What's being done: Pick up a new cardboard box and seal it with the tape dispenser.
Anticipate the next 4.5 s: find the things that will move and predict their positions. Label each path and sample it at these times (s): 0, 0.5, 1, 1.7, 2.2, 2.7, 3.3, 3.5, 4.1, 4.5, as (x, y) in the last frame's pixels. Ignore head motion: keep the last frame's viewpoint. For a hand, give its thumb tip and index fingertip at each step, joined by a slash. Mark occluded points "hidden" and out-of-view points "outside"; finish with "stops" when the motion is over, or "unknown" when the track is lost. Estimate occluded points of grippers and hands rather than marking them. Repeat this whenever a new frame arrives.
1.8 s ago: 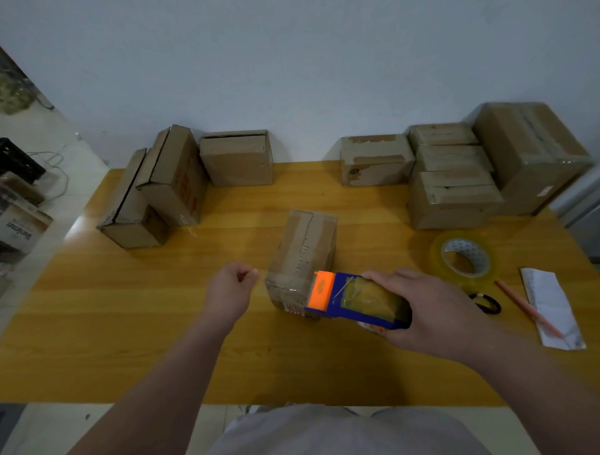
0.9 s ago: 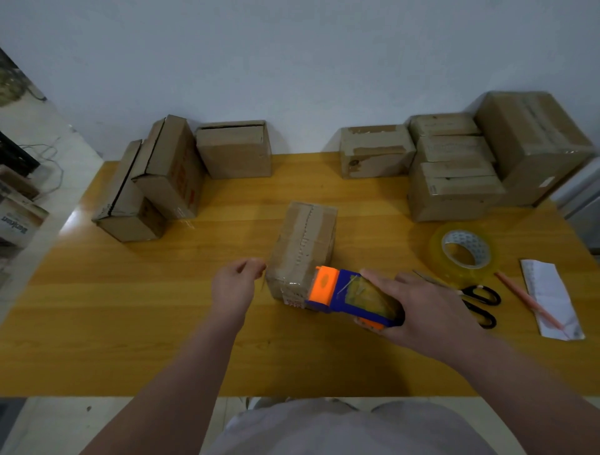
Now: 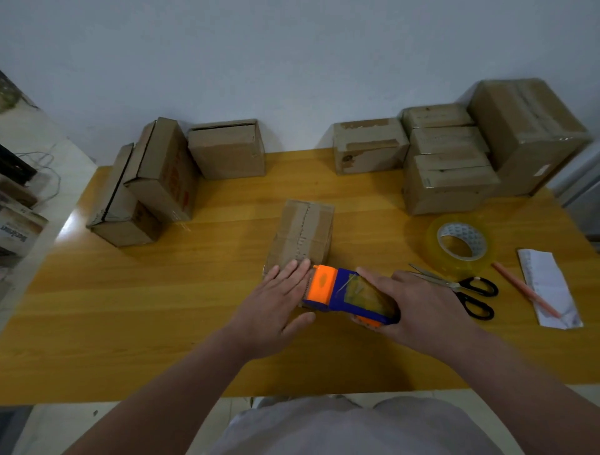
small cardboard box with red-lettered label: (301, 244) (301, 247) (304, 246) (302, 248) (290, 239) (280, 247) (283, 249) (289, 251) (297, 250) (316, 257)
orange and blue tape dispenser: (351, 296) (402, 292) (388, 287) (405, 276) (380, 278) (381, 287) stops
left hand: (317, 314)/(314, 266) (316, 316)/(313, 267) (323, 318)/(321, 269) (294, 302)/(311, 257) (273, 277)/(281, 252) (248, 309)/(252, 269) (257, 271)/(261, 268) (257, 274)/(262, 263) (288, 247)/(277, 211) (283, 267)/(287, 233)
right hand: (356, 317)/(358, 254) (387, 328)/(385, 258) (355, 299)/(343, 252) (382, 291)/(390, 248) (358, 287)/(357, 255) (308, 301)/(287, 264) (297, 307)/(284, 275) (300, 304)/(290, 268) (316, 253)/(327, 234) (341, 236)/(342, 248)

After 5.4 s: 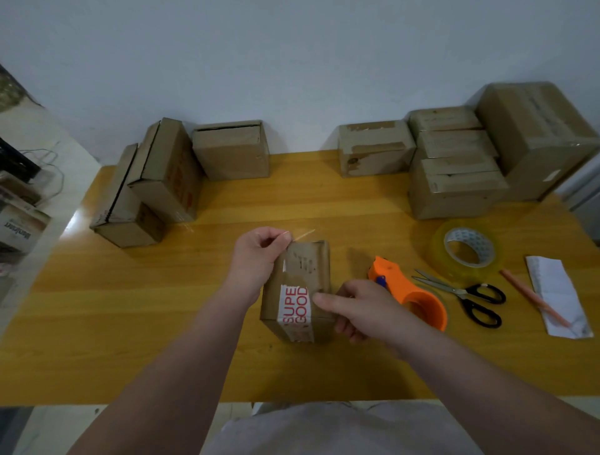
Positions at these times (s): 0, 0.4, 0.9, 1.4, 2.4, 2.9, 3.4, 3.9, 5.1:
small cardboard box with red-lettered label: (299, 289) (307, 289) (309, 294) (309, 293) (311, 292) (309, 298) (305, 289) (312, 270) (318, 245)
left hand: (287, 233)/(292, 238) (310, 263)/(300, 265) (313, 278)/(319, 267) (314, 278)/(320, 268) (307, 276)/(295, 274) (304, 270)/(291, 276) (291, 245)/(276, 233) (315, 309)/(286, 245) (314, 283)/(289, 229)
right hand: (313, 291)/(327, 304) (319, 279)/(328, 303) (323, 254)/(322, 245) (322, 248)/(326, 253) (326, 300)/(310, 215) (329, 303)/(283, 237) (339, 261)/(331, 240) (323, 300)/(330, 249) (308, 278)/(336, 220)

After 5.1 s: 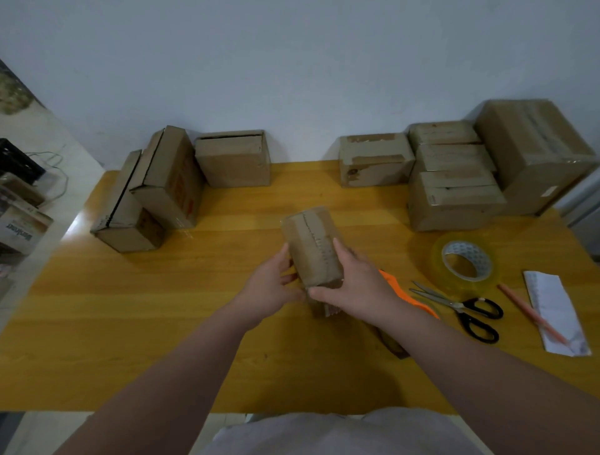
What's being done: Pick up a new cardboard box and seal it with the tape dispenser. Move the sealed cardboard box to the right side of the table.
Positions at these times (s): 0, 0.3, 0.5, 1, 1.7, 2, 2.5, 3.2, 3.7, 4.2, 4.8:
small cardboard box with red-lettered label: (316, 255) (324, 228) (335, 199) (366, 193) (384, 183) stops
orange and blue tape dispenser: (407, 301) (407, 301) (407, 301) (407, 301) (407, 301) (407, 301) (407, 301) (407, 301) (407, 301) (407, 301) (385, 293)
small plain cardboard box: (233, 159) (233, 159) (233, 159) (233, 159) (233, 159) (233, 159) (229, 155) (226, 197) (278, 258) (296, 298) (298, 301)
left hand: (310, 293)/(288, 239) (304, 262)/(299, 218) (313, 231)/(304, 197) (319, 201)/(318, 184) (297, 202)/(298, 189) (235, 174)/(234, 161) (181, 168)/(171, 143) (200, 167)/(193, 144) (254, 260)/(248, 230) (286, 319)/(276, 270) (282, 316)/(276, 268)
right hand: (304, 288)/(334, 231) (315, 263)/(337, 206) (336, 235)/(347, 180) (359, 208)/(344, 167) (369, 191)/(361, 166) (296, 178)/(293, 156) (229, 158)/(224, 123) (233, 213)/(229, 166) (281, 253)/(305, 220) (336, 285)/(344, 266) (391, 301)/(399, 275)

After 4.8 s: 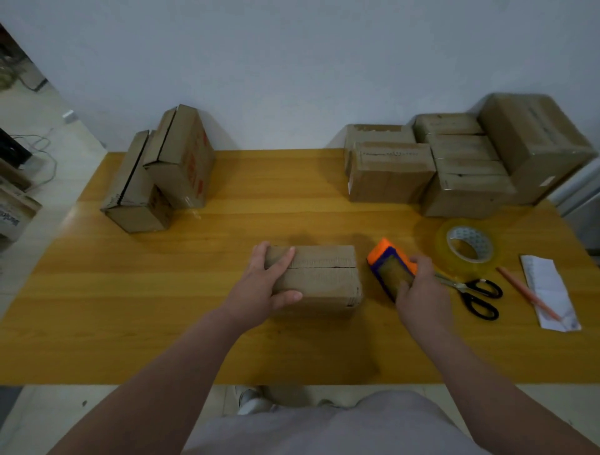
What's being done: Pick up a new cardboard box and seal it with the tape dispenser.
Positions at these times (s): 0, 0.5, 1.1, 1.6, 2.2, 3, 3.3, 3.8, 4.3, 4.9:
orange and blue tape dispenser: (396, 272) (315, 218) (318, 239) (318, 240) (314, 243) (317, 253) (314, 255) (315, 254) (314, 254) (401, 259)
small plain cardboard box: (314, 278) (315, 280) (310, 286) (308, 288) (308, 288) (308, 288) (308, 288) (309, 288) (311, 289) (312, 276)
left hand: (300, 291)/(293, 247) (296, 292)/(292, 253) (283, 295)/(277, 267) (249, 245)/(260, 251) (260, 257)/(258, 251) (235, 262)/(235, 274) (253, 269)/(254, 284) (266, 274)/(259, 246) (298, 284)/(267, 237) (300, 282)/(276, 240)
right hand: (403, 279)/(411, 255) (315, 243)/(328, 196) (333, 258)/(323, 216) (333, 258)/(324, 214) (329, 260)/(317, 216) (332, 260)/(308, 223) (330, 260)/(306, 224) (330, 259)/(307, 223) (329, 257)/(307, 222) (415, 266)/(393, 226)

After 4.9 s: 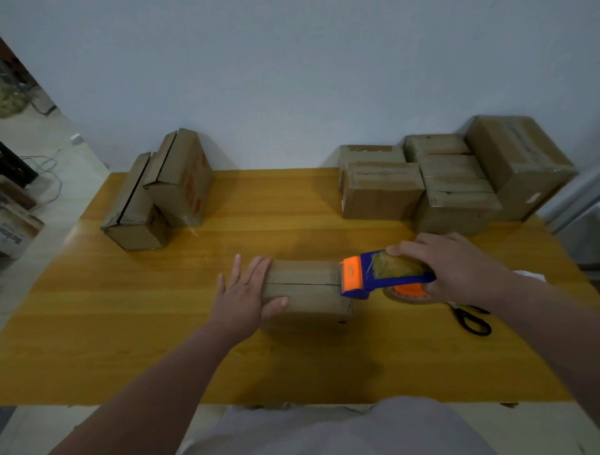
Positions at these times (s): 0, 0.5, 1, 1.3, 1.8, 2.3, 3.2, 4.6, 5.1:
orange and blue tape dispenser: (390, 275) (361, 281) (365, 289) (365, 291) (354, 297) (370, 296) (358, 300) (400, 299) (375, 258)
small plain cardboard box: (303, 292) (281, 290) (276, 286) (276, 285) (276, 284) (280, 282) (281, 285) (285, 279) (290, 264)
left hand: (291, 298)/(269, 257) (334, 312)/(308, 256) (326, 315)/(309, 258) (325, 313)/(314, 262) (296, 290)/(275, 249) (336, 326)/(318, 263) (334, 336)/(318, 264) (305, 314)/(296, 255) (285, 303)/(303, 261)
right hand: (404, 282)/(381, 242) (360, 292)/(360, 252) (378, 300)/(365, 258) (374, 306)/(364, 258) (354, 314)/(358, 266) (379, 312)/(373, 265) (363, 287)/(350, 271) (391, 317)/(387, 277) (366, 272)/(390, 237)

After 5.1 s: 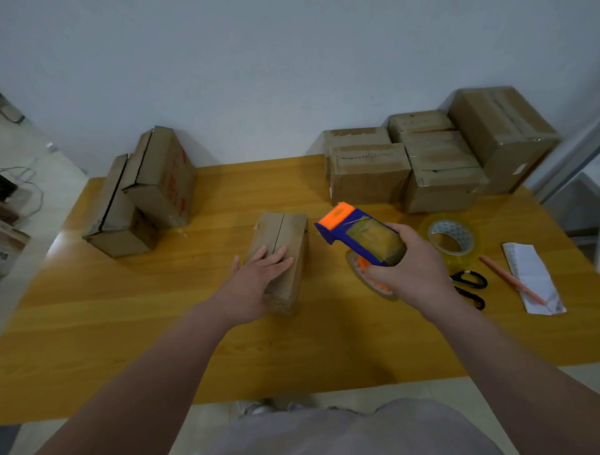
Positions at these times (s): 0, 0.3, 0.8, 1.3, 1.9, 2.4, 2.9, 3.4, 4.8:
orange and blue tape dispenser: (364, 244) (337, 249) (323, 255) (340, 278) (330, 296) (329, 301) (329, 303) (331, 302) (339, 303)
small plain cardboard box: (278, 258) (269, 266) (269, 266) (269, 266) (269, 266) (269, 266) (268, 262) (268, 261) (277, 260)
left hand: (277, 296)/(293, 253) (265, 228)/(272, 247) (270, 253)/(269, 249) (220, 263)/(218, 273) (227, 277)/(223, 296) (234, 282)/(237, 297) (240, 278)/(245, 278) (280, 314)/(269, 270) (302, 327)/(291, 275)
right hand: (355, 259)/(377, 221) (343, 279)/(349, 228) (334, 286)/(328, 223) (357, 309)/(336, 253) (342, 323)/(323, 275) (338, 329)/(330, 283) (338, 332)/(332, 285) (339, 331)/(332, 286) (347, 302)/(328, 280)

